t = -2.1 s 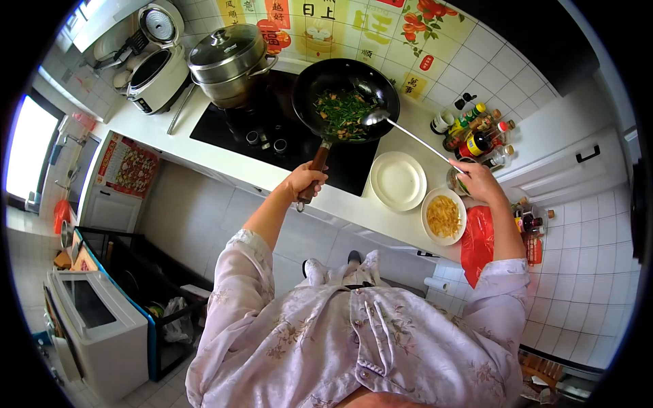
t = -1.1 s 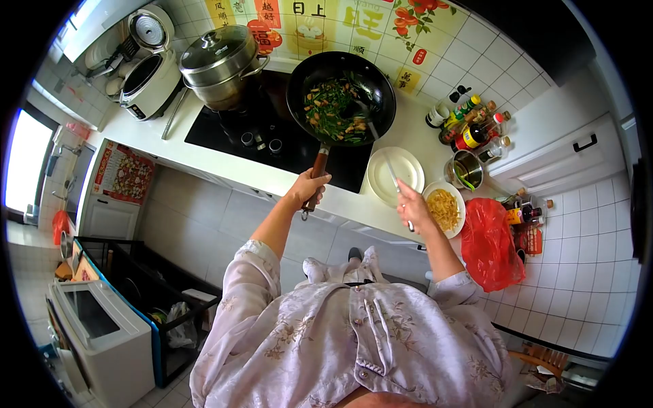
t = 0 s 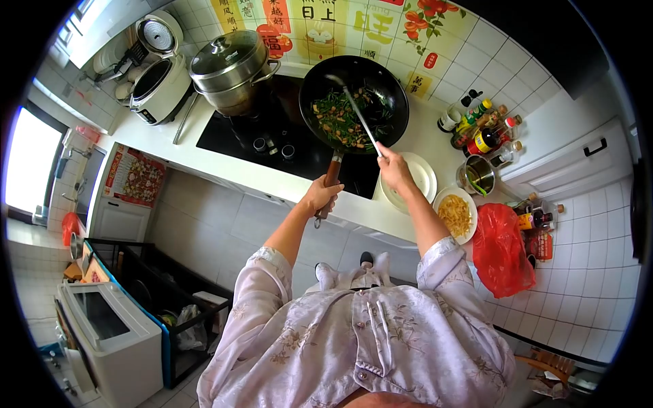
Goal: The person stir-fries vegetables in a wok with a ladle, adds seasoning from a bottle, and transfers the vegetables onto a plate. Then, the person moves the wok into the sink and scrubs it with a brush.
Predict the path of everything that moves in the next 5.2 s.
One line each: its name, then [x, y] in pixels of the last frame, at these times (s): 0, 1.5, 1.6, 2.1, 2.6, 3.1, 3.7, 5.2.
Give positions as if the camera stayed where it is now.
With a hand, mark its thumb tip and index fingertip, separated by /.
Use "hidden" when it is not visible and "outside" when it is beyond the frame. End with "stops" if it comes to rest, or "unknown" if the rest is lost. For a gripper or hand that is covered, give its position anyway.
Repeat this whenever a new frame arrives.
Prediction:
long steel ladle: [359, 116] [388, 142] [385, 155] [391, 141] [402, 131] [419, 156] [397, 141] [392, 130]
right hand: [381, 158]/[378, 142] [410, 206]/[411, 189] [408, 208]/[408, 192] [409, 194]/[407, 178] [430, 173]/[424, 157] [467, 193]/[459, 175] [430, 183]/[425, 168] [412, 181]/[410, 166]

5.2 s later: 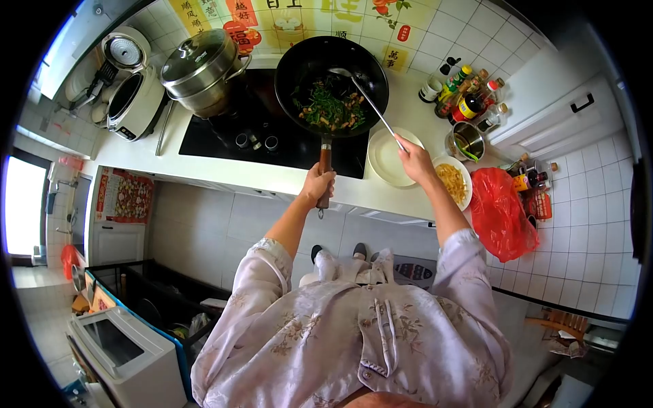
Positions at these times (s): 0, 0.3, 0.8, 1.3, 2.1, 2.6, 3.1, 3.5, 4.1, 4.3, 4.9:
long steel ladle: [373, 106] [379, 132] [378, 148] [348, 149] [363, 145] [421, 165] [423, 187] [425, 186] [419, 153] [357, 115] [361, 109]
stir-fried green vegetables: [330, 107] [330, 116] [323, 114] [308, 106] [317, 102] [324, 111] [325, 111] [325, 110] [323, 110] [324, 109] [332, 111]
right hand: [401, 154]/[397, 139] [414, 179]/[408, 162] [403, 174]/[396, 162] [373, 168]/[362, 160] [387, 170]/[377, 159] [450, 215]/[441, 199] [431, 242]/[433, 226] [436, 249]/[439, 231] [437, 216]/[433, 195] [384, 168]/[383, 150] [394, 154]/[390, 135]

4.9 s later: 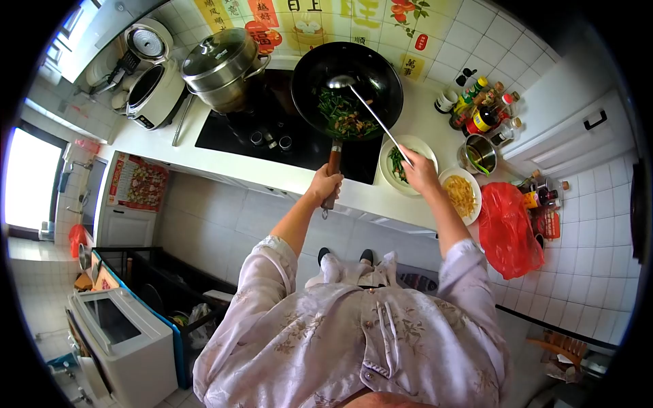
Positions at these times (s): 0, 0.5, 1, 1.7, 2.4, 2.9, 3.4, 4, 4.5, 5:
long steel ladle: [373, 115] [377, 131] [383, 128] [389, 101] [401, 140] [400, 135] [403, 129] [380, 153] [366, 147] [373, 147]
stir-fried green vegetables: [345, 115] [345, 124] [348, 124] [350, 120] [347, 123] [343, 120] [346, 121] [336, 110] [328, 100] [334, 101]
right hand: [403, 161]/[400, 143] [407, 179]/[402, 161] [417, 173]/[411, 156] [416, 144]/[412, 127] [440, 192]/[435, 174] [438, 173]/[431, 158] [431, 179]/[428, 161] [405, 180]/[399, 168] [391, 169]/[382, 160] [398, 176]/[390, 164]

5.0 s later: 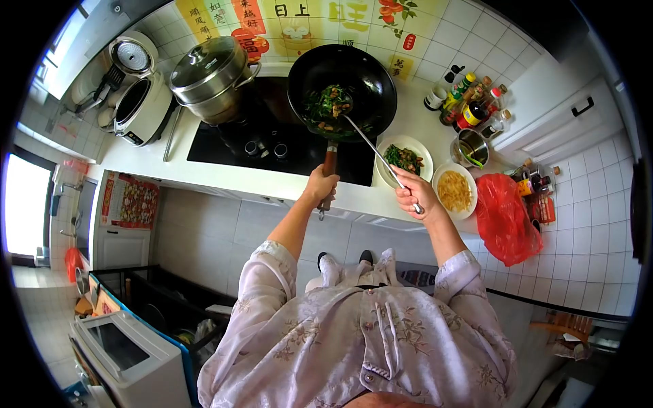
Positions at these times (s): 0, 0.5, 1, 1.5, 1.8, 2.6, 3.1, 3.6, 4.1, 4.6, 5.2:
long steel ladle: [373, 149] [428, 177] [433, 194] [437, 198] [444, 193] [389, 150] [383, 153] [379, 153] [378, 142] [390, 141] [408, 125]
stir-fried green vegetables: [330, 106] [397, 119] [407, 164] stops
right hand: [400, 177]/[390, 165] [455, 225]/[447, 209] [444, 251]/[445, 235] [446, 255]/[448, 236] [445, 253]/[449, 236] [428, 194]/[421, 176] [419, 191]/[412, 176] [415, 189]/[407, 174] [417, 185]/[410, 170] [424, 187]/[420, 171] [442, 165]/[435, 151]

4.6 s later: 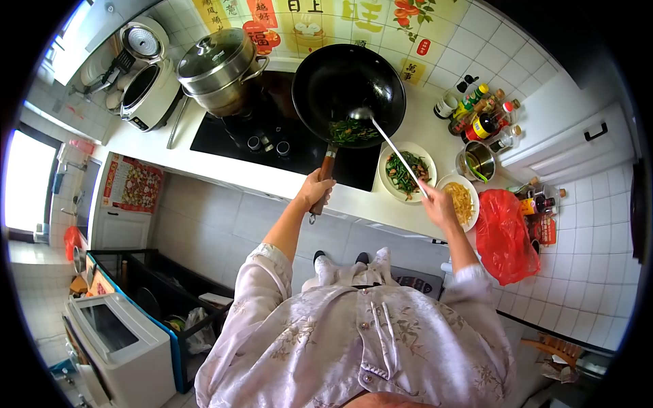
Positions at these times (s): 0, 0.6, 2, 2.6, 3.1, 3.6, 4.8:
long steel ladle: [393, 148] [414, 133] [411, 167] [385, 158] [396, 149] [384, 146] [361, 163]
right hand: [424, 198]/[421, 181] [444, 178]/[439, 163] [460, 203]/[450, 186] [428, 203]/[419, 186] [428, 198]/[423, 180] [416, 195]/[411, 177] [388, 190]/[380, 179]

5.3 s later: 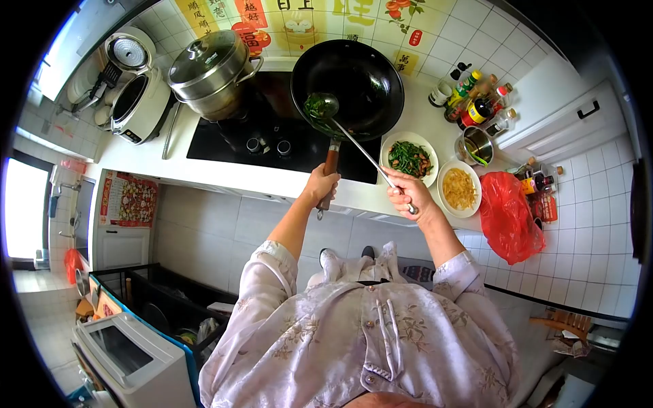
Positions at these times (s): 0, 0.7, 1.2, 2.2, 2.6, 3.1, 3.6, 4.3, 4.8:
long steel ladle: [362, 151] [435, 179] [438, 191] [444, 204] [406, 147] [394, 152] [379, 140] [394, 142] [408, 140]
right hand: [388, 179]/[378, 169] [456, 233]/[449, 217] [450, 252]/[452, 235] [464, 264]/[465, 247] [432, 210]/[429, 190] [437, 193]/[427, 178] [420, 178]/[412, 162] [434, 187]/[428, 169] [438, 183]/[432, 168]

